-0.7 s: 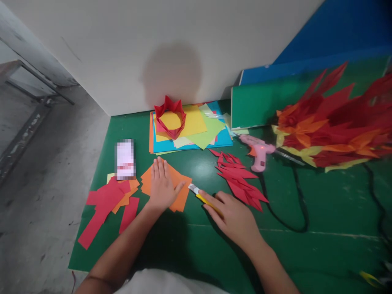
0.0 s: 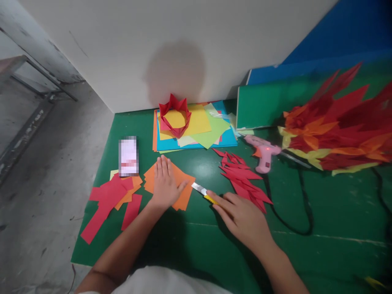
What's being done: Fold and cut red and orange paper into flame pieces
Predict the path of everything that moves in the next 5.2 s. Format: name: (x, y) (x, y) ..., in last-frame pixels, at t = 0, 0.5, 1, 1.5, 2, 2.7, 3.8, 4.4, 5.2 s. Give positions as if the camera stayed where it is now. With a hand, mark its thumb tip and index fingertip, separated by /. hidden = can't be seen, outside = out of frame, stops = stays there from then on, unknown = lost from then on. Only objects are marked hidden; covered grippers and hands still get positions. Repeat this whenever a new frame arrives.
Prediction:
yellow utility knife: (208, 197) (209, 197) (209, 194) (202, 186) (192, 174) (184, 167) (204, 144) stops
orange paper sheet: (172, 181) (172, 181) (171, 181) (171, 181) (172, 181) (170, 180) (172, 178) (193, 189) (192, 183)
stack of orange paper sheets: (167, 189) (167, 189) (167, 189) (167, 189) (167, 189) (167, 189) (176, 193) (192, 206) (190, 208)
right hand: (216, 204)/(209, 192) (217, 204)/(209, 192) (216, 202)/(209, 190) (208, 192)/(201, 182) (198, 180)/(191, 171) (190, 171)/(183, 163) (187, 182)/(180, 167) (196, 175)/(197, 158) (204, 168)/(208, 176)

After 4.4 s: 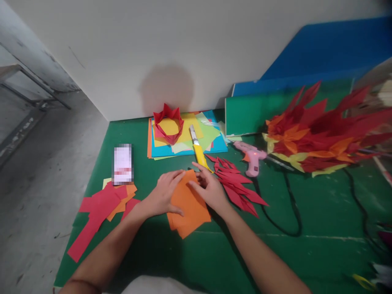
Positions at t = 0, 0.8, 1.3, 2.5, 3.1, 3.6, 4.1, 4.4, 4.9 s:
orange paper sheet: (187, 194) (186, 189) (188, 186) (187, 184) (192, 180) (193, 181) (192, 183) (195, 191) (194, 190)
left hand: (185, 214)/(185, 171) (174, 174)/(172, 163) (176, 177)/(169, 165) (184, 178)/(179, 178) (186, 181)/(177, 168) (185, 181)/(177, 171) (186, 182)/(179, 174) (189, 187)/(183, 184) (188, 184)/(182, 178)
right hand: (190, 181)/(191, 163) (197, 173)/(202, 181) (201, 171)/(196, 173) (198, 177)/(192, 174) (194, 179)/(200, 181) (193, 180)/(201, 181) (192, 181)/(200, 182) (197, 177)/(195, 178) (196, 177)/(198, 179)

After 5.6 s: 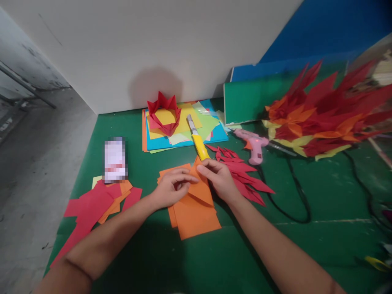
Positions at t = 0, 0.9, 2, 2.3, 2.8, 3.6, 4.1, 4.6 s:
left hand: (188, 183)/(198, 184) (193, 182)/(197, 184) (194, 183)/(195, 181) (194, 183)/(187, 176) (196, 185)/(196, 179) (192, 187)/(204, 182) (192, 186)/(204, 180) (191, 181)/(194, 165)
right hand: (198, 167)/(200, 172) (195, 168)/(198, 173) (196, 165)/(198, 168) (197, 165)/(199, 169) (198, 164)/(200, 170) (197, 168)/(196, 169) (202, 165)/(196, 161) (193, 171)/(195, 169)

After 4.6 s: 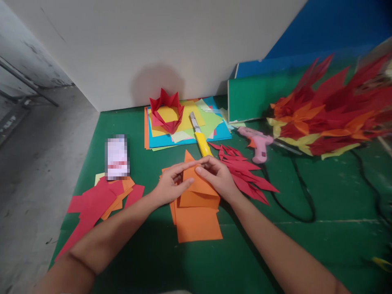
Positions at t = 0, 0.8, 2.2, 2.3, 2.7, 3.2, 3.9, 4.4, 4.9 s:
orange paper sheet: (196, 182) (185, 173) (181, 187) (179, 187) (178, 185) (178, 182) (179, 181) (180, 177) (180, 177)
left hand: (193, 179)/(197, 163) (177, 158)/(175, 152) (170, 160)/(179, 164) (172, 163)/(182, 166) (174, 180)/(181, 178) (171, 182)/(172, 183) (175, 179)/(178, 176) (172, 173)/(177, 173) (174, 186)/(175, 175)
right hand: (196, 169)/(198, 167) (196, 171)/(202, 177) (198, 183)/(181, 187) (195, 185)/(180, 187) (192, 187)/(180, 187) (185, 191)/(184, 193) (186, 183)/(190, 188) (185, 180)/(190, 182) (183, 178)/(190, 180)

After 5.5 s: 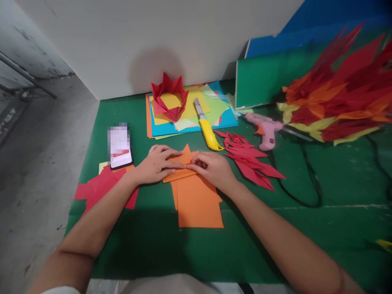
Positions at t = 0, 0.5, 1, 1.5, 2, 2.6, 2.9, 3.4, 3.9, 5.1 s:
left hand: (176, 168)/(186, 166) (173, 164)/(185, 166) (178, 171)/(185, 165) (179, 172)/(183, 166) (178, 170)/(183, 166) (180, 172)/(185, 165) (181, 176)/(185, 166) (180, 179)/(185, 165) (180, 174)/(186, 163) (179, 173)/(186, 163)
right hand: (186, 165)/(194, 167) (188, 178)/(181, 179) (187, 180)/(181, 180) (182, 182)/(175, 180) (174, 190)/(167, 182) (190, 180)/(185, 178) (188, 182)/(182, 179) (202, 171)/(195, 172) (196, 176)/(188, 173) (200, 176)/(199, 182)

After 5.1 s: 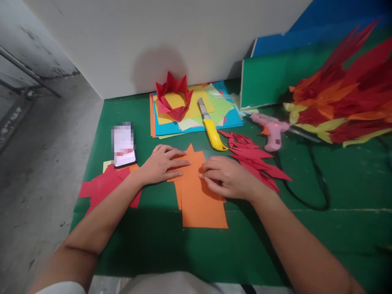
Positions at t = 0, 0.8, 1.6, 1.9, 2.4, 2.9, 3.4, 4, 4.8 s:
yellow utility knife: (209, 124) (211, 132) (204, 151) (205, 154) (218, 150) (217, 151) (216, 153) (220, 152) (215, 159)
orange paper sheet: (188, 166) (187, 165) (182, 151) (184, 152) (184, 155) stops
left hand: (183, 173)/(190, 163) (186, 179)/(189, 160) (180, 166)/(180, 165) (181, 164)/(179, 163) (174, 158)/(186, 157) (177, 163)/(187, 155) (177, 168)/(188, 146) (169, 162)/(188, 156) (179, 162)/(191, 155)
right hand: (204, 176)/(203, 182) (218, 149)/(217, 132) (226, 152)/(214, 139) (216, 157)/(214, 141) (219, 154)/(200, 151) (222, 155)/(204, 152) (227, 158)/(207, 153) (233, 155)/(213, 153) (223, 162)/(205, 159)

